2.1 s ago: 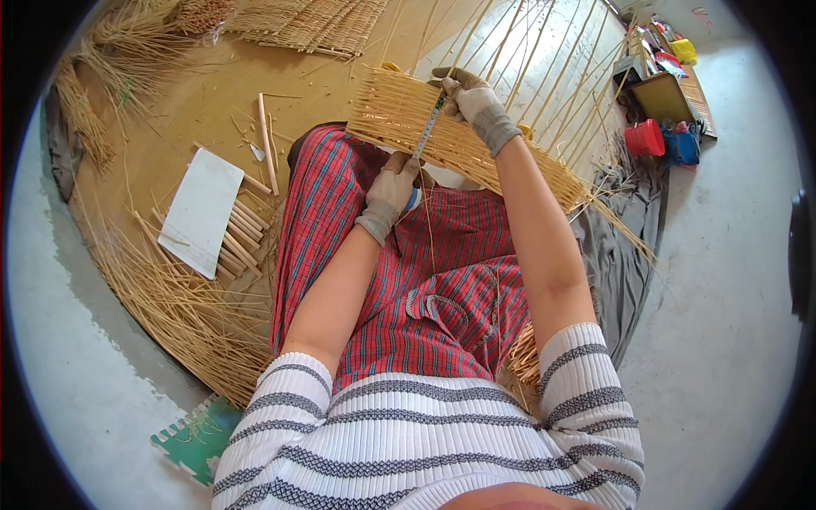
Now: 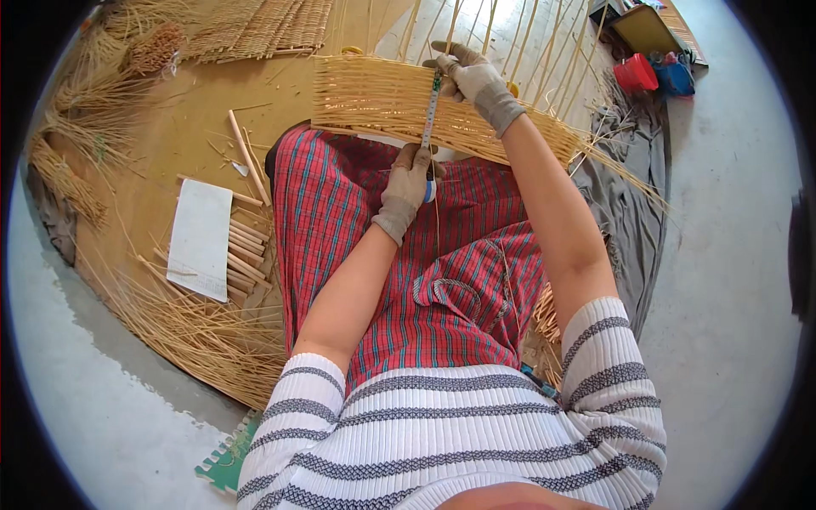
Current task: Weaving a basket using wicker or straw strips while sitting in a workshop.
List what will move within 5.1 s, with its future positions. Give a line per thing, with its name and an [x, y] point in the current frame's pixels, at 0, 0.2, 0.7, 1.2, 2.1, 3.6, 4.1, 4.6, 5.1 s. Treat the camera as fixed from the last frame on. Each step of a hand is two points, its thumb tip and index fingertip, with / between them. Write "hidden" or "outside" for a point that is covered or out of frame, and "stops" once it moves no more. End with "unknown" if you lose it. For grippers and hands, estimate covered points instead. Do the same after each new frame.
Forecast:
small white and blue tape measure: [428, 189] [429, 188] [429, 189] [428, 188] [451, 192] [467, 197] [479, 199] [481, 199] [526, 255]
left hand: [425, 147]/[434, 153] [425, 148]/[435, 152] [426, 152]/[434, 154] [425, 149]/[433, 152] [453, 157]/[459, 163] [466, 162]/[470, 166] [479, 164]/[484, 170] [476, 165]/[483, 170] [527, 220]/[532, 216]
right hand: [436, 56]/[435, 49] [437, 55]/[433, 51] [439, 61]/[435, 52] [438, 64]/[434, 46] [499, 55]/[494, 46] [488, 60]/[495, 49] [493, 78]/[490, 65] [495, 84]/[490, 75] [534, 248]/[523, 220]

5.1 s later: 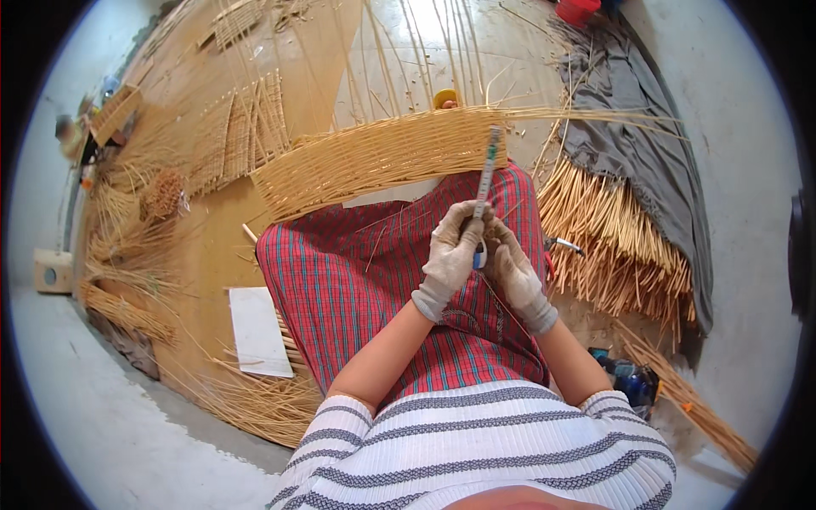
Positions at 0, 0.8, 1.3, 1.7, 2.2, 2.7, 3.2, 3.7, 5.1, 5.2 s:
rectangular wicker basket: [380, 156] [355, 149] [371, 155] [403, 162] [431, 142] [437, 146] [401, 149] [379, 152] [391, 190] [393, 191]
small white and blue tape measure: [479, 255] [506, 330] [459, 339] stops
left hand: [479, 219]/[488, 211] [469, 108]/[446, 92] [224, 157]/[252, 147] [219, 157]/[263, 145] [319, 115]/[345, 130] [322, 127]/[352, 132] [282, 140]/[306, 140] [325, 205]/[299, 180] [357, 223]/[329, 189] [366, 226]/[338, 182]
right hand: [501, 241]/[486, 218] [504, 315]/[495, 312] [571, 166]/[596, 136] [543, 58]/[506, 56] [503, 74]/[490, 79] [526, 77]/[506, 90] [485, 76]/[464, 93] [440, 94]/[445, 67] [400, 158]/[399, 162] [411, 158]/[410, 161]

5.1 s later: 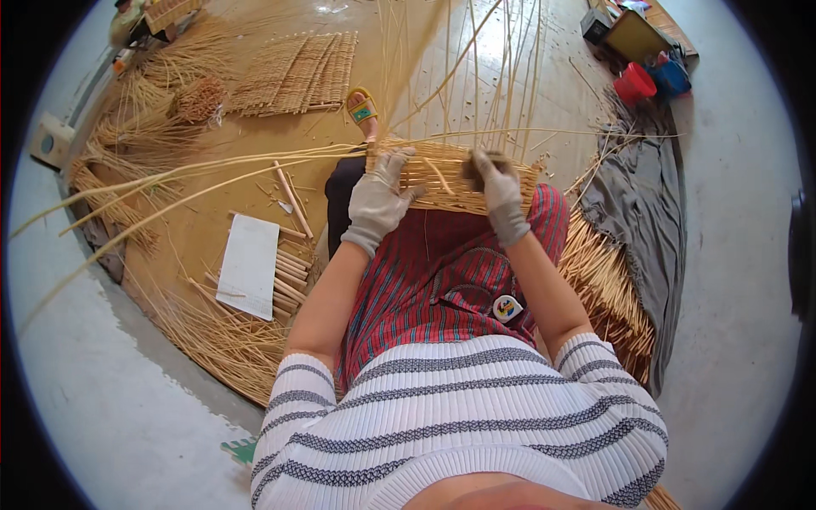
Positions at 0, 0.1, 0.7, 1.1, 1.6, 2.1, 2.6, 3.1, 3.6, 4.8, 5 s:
rectangular wicker basket: [451, 176] [451, 177] [453, 174] [443, 174] [441, 168] [455, 165] [460, 161] [457, 158] [468, 155] [445, 179] [446, 178]
left hand: [419, 190]/[409, 151] [424, 195]/[418, 149] [449, 200]/[456, 149] [468, 196]/[476, 164] [521, 182]/[507, 172] [514, 170]/[512, 162] [512, 177]/[504, 175] [513, 179]/[504, 177] [525, 193]/[508, 139] [359, 192]/[344, 185] [353, 202]/[348, 202]
right hand: [476, 153]/[471, 155] [482, 157]/[479, 159] [515, 135]/[521, 112] [564, 147]/[565, 133] [562, 187]/[553, 183] [476, 123]/[477, 90] [488, 146]/[485, 137] [482, 136]/[479, 127] [508, 170]/[494, 150] [399, 242]/[387, 223] [365, 248]/[343, 220]

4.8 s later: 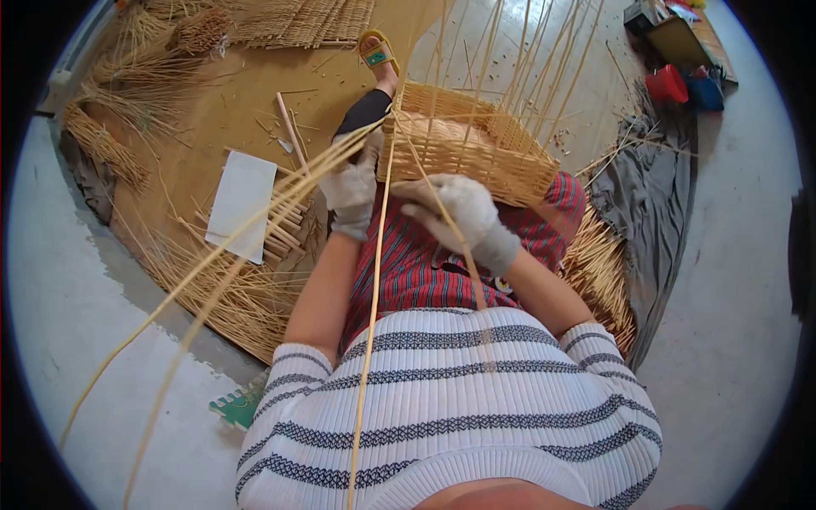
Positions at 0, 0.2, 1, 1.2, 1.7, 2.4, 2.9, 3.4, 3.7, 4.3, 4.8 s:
left hand: [371, 145]/[355, 135] [362, 153]/[357, 151] [407, 148]/[400, 125] [407, 135]/[398, 118] [460, 185]/[464, 134] [528, 178]/[540, 148] [536, 178]/[534, 153] [484, 179]/[488, 163] [379, 137]/[364, 135] [408, 173]/[402, 150] [427, 168]/[442, 119]
right hand: [411, 210]/[400, 187] [374, 212]/[354, 180] [499, 149]/[490, 151] [451, 67]/[450, 46] [504, 102]/[507, 78] [557, 174]/[557, 173] [534, 108]/[531, 93] [555, 147]/[552, 132] [416, 205]/[403, 194] [414, 219]/[404, 200] [465, 79]/[480, 51]

